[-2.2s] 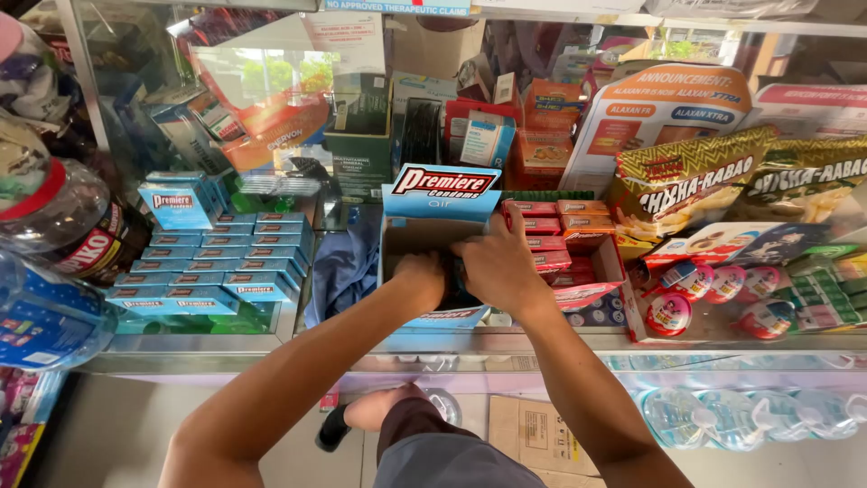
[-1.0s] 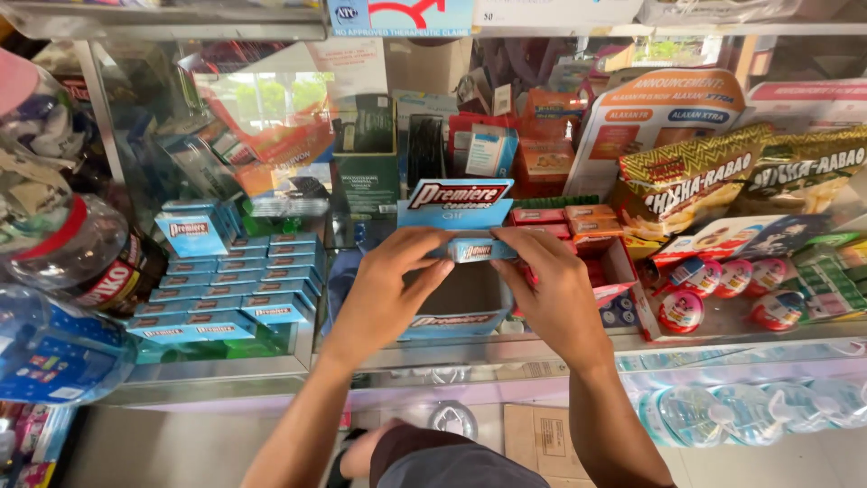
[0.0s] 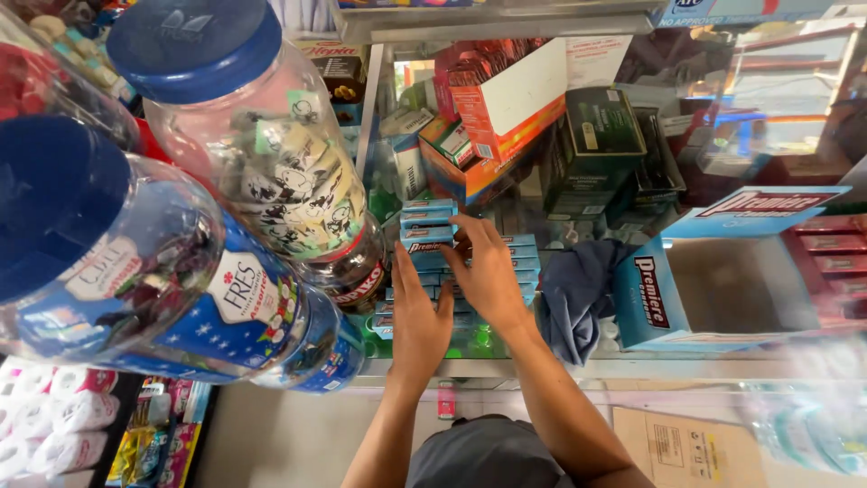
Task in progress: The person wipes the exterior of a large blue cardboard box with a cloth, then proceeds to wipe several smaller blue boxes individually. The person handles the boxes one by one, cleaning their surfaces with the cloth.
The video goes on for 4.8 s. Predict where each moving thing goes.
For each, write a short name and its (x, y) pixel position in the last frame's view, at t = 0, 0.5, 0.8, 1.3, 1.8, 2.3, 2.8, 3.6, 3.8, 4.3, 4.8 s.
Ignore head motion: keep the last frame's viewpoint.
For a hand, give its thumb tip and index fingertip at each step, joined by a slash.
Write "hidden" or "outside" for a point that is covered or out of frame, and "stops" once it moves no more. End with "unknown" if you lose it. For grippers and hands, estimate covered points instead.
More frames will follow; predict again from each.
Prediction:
large blue Premiere display box: (725, 278) (725, 278) (725, 278) (725, 278) (679, 272) (662, 277) (644, 296) (622, 384) (649, 410) (629, 394) (615, 394)
blue-grey cloth: (578, 291) (578, 291) (578, 291) (578, 291) (550, 286) (579, 414) (653, 401) hidden hidden hidden hidden
left hand: (448, 287)/(395, 244) (467, 289)/(418, 241) (527, 303)/(523, 259) (636, 317)/(632, 240) (652, 357)/(674, 310) (621, 329)/(613, 308) (612, 329)/(578, 270) (554, 367)/(565, 309) (573, 366)/(593, 332) (572, 371)/(570, 343) (564, 382)/(552, 346)
right hand: (444, 248)/(453, 217) (468, 242)/(475, 221) (530, 243)/(512, 237) (637, 304)/(607, 242) (544, 318)/(578, 270) (580, 420)/(578, 384) (700, 377)/(708, 341) (674, 394)/(683, 361) (676, 435)/(689, 400) (711, 459)/(725, 422) (691, 364)/(708, 328)

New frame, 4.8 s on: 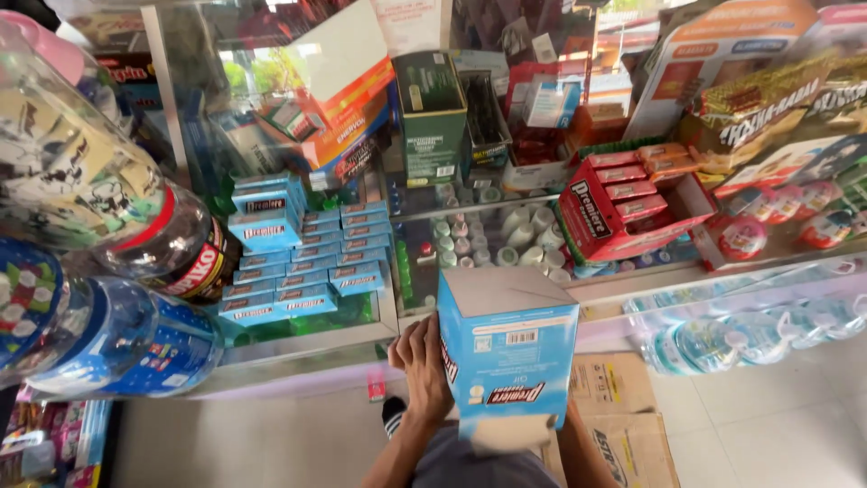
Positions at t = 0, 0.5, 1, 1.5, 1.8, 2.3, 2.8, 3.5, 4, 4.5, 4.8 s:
large blue Premiere display box: (508, 350) (514, 300) (500, 272) (505, 258) (521, 242) (497, 271) (498, 289) (493, 303) (479, 258) (483, 270) (500, 261)
blue-grey cloth: hidden hidden (555, 368) (556, 350) (556, 340) (567, 355) (577, 368) (627, 346) (533, 267) (531, 275) (515, 280)
left hand: (450, 348)/(432, 316) (487, 335)/(433, 228) (470, 283)/(422, 224) (468, 304)/(418, 226) (444, 309)/(443, 231) (484, 312)/(459, 274) (485, 322)/(435, 261) (450, 287)/(407, 238) (492, 304)/(437, 226) (498, 315)/(442, 239) (479, 308)/(452, 237)
right hand: (563, 307)/(576, 271) (551, 314)/(567, 274) (556, 267)/(552, 243) (561, 261)/(560, 230) (567, 258)/(557, 242) (552, 295)/(544, 270) (556, 294)/(545, 277) (586, 302)/(584, 259) (524, 257)/(530, 224) (504, 257)/(506, 228) (453, 289)/(454, 242)

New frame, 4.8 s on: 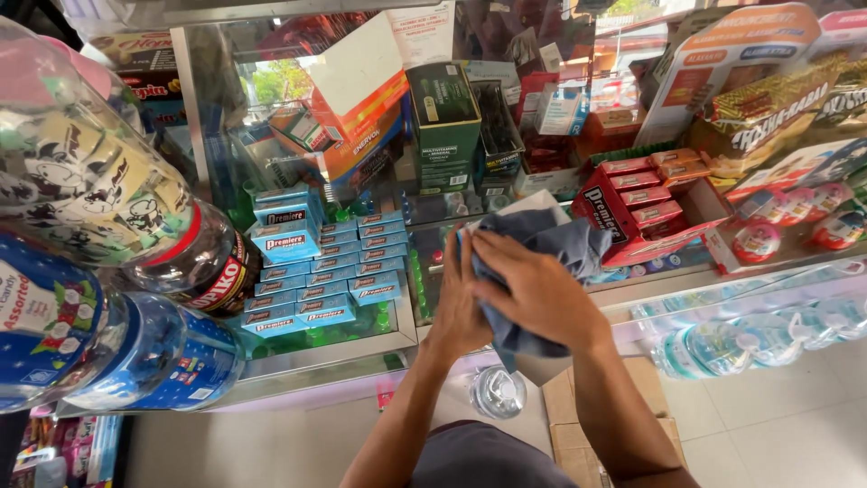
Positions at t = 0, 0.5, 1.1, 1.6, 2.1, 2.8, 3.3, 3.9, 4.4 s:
large blue Premiere display box: (515, 258) (506, 261) (524, 255) (511, 256) (500, 274) (477, 262) stops
blue-grey cloth: (545, 271) (580, 267) (629, 262) (578, 288) (554, 307) (524, 304) (533, 302) stops
left hand: (493, 305)/(468, 234) (507, 316)/(439, 237) (531, 329)/(559, 354) (522, 372)/(526, 302) (528, 352)/(486, 272) (435, 252)/(450, 273) (436, 258)/(444, 284) stops
right hand: (474, 285)/(473, 238) (576, 222)/(564, 195) (645, 196)/(632, 169) (591, 235)/(587, 214) (519, 279)/(527, 231) (469, 322)/(451, 276) (467, 311)/(452, 278) (490, 312)/(450, 281) (493, 316)/(450, 276)

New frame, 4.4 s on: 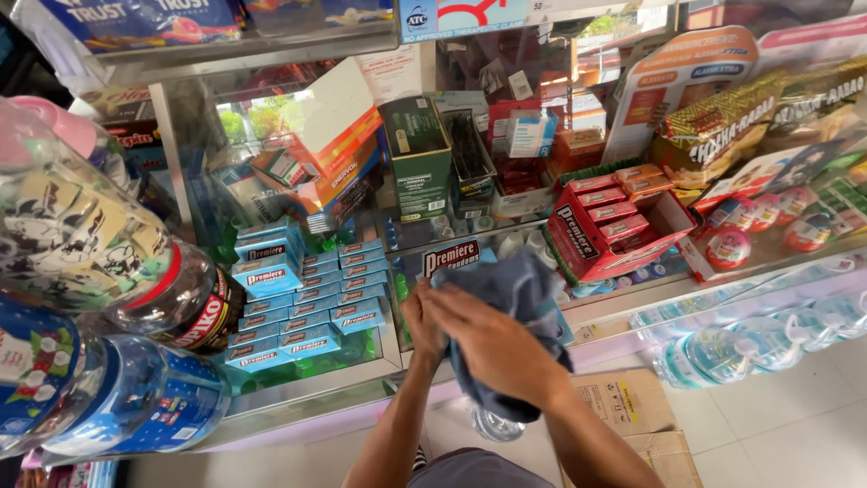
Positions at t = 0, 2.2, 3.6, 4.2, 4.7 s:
large blue Premiere display box: (463, 278) (471, 215) (486, 240) stops
blue-grey cloth: (512, 319) (498, 303) (526, 298) (526, 315) (531, 308)
right hand: (472, 336)/(427, 299) (480, 271)/(477, 265) (558, 280)/(539, 285) (545, 290)/(542, 260) (545, 274)/(544, 242)

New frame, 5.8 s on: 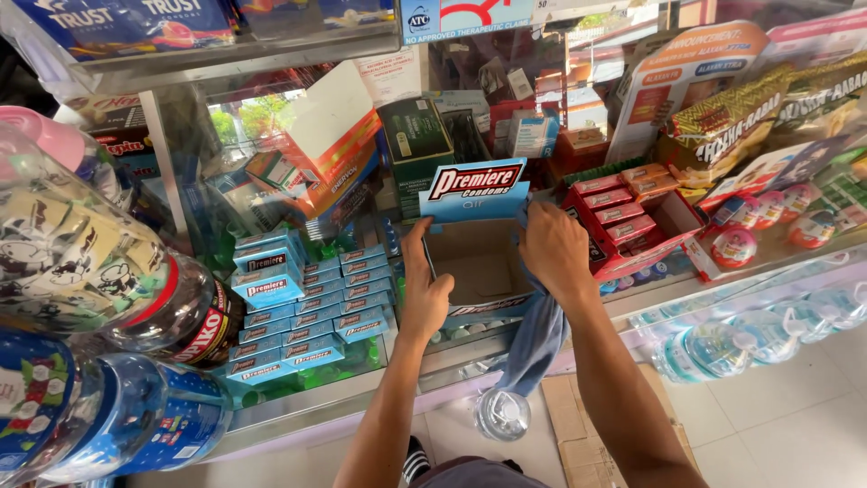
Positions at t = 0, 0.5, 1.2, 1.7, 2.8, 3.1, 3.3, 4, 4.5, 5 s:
large blue Premiere display box: (474, 251) (476, 259) (476, 264) (469, 258) (462, 281) (459, 283) (453, 282) (457, 284) (456, 286) (468, 280)
blue-grey cloth: (536, 325) (541, 304) (525, 296) (520, 300) (510, 338) (510, 330) (506, 340) (514, 324) (506, 320) (523, 326)
left hand: (445, 280)/(426, 218) (436, 232)/(410, 204) (452, 232)/(461, 233) (438, 221)/(442, 214) (461, 302)/(441, 275) (456, 296)/(440, 279) (455, 295)/(441, 280) (455, 292)/(445, 279) (445, 290)/(441, 280) (462, 287)/(445, 278)
right hand: (521, 225)/(536, 221) (532, 195)/(549, 192) (486, 208)/(485, 187) (477, 227)/(481, 211) (498, 266)/(484, 248) (486, 263)/(470, 246) (475, 249)/(460, 238) (473, 230)/(463, 218) (450, 231)/(438, 225) (496, 253)/(485, 238)

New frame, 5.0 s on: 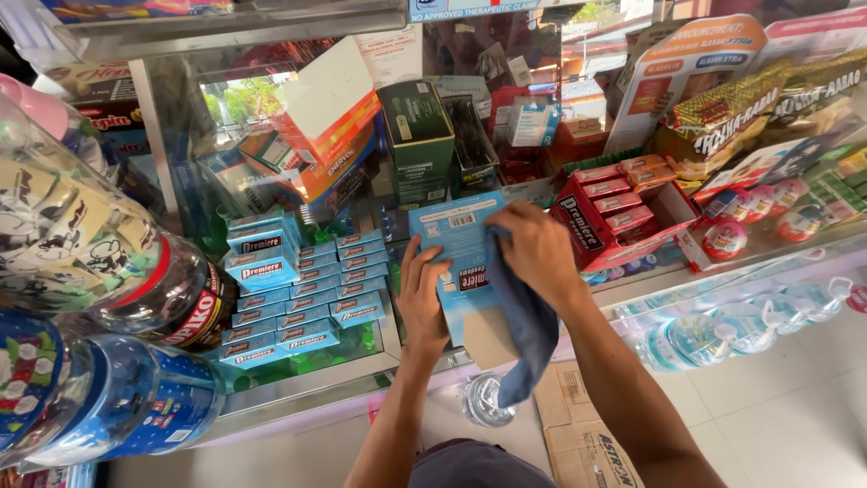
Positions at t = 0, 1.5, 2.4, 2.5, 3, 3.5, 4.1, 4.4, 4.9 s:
large blue Premiere display box: (469, 268) (462, 268) (493, 264) (494, 263) (481, 264) (475, 281) (473, 280) (480, 288) (481, 284)
blue-grey cloth: (524, 314) (519, 330) (510, 364) (485, 363) (510, 323) (537, 282) (531, 261) (540, 304) (551, 289)
left hand: (463, 275)/(447, 266) (468, 282)/(416, 239) (451, 290)/(423, 235) (439, 285)/(424, 235) (452, 273)/(412, 238) (451, 276)/(421, 238) (450, 286)/(418, 249) (458, 288)/(420, 250) (452, 282)/(426, 250)
right hand: (498, 241)/(487, 225) (486, 247)/(470, 235) (521, 271)/(522, 251) (520, 270)/(528, 247) (534, 281)/(542, 250) (528, 266)/(529, 255) (551, 246)/(546, 234) (522, 296)/(523, 272) (552, 285)/(545, 267)

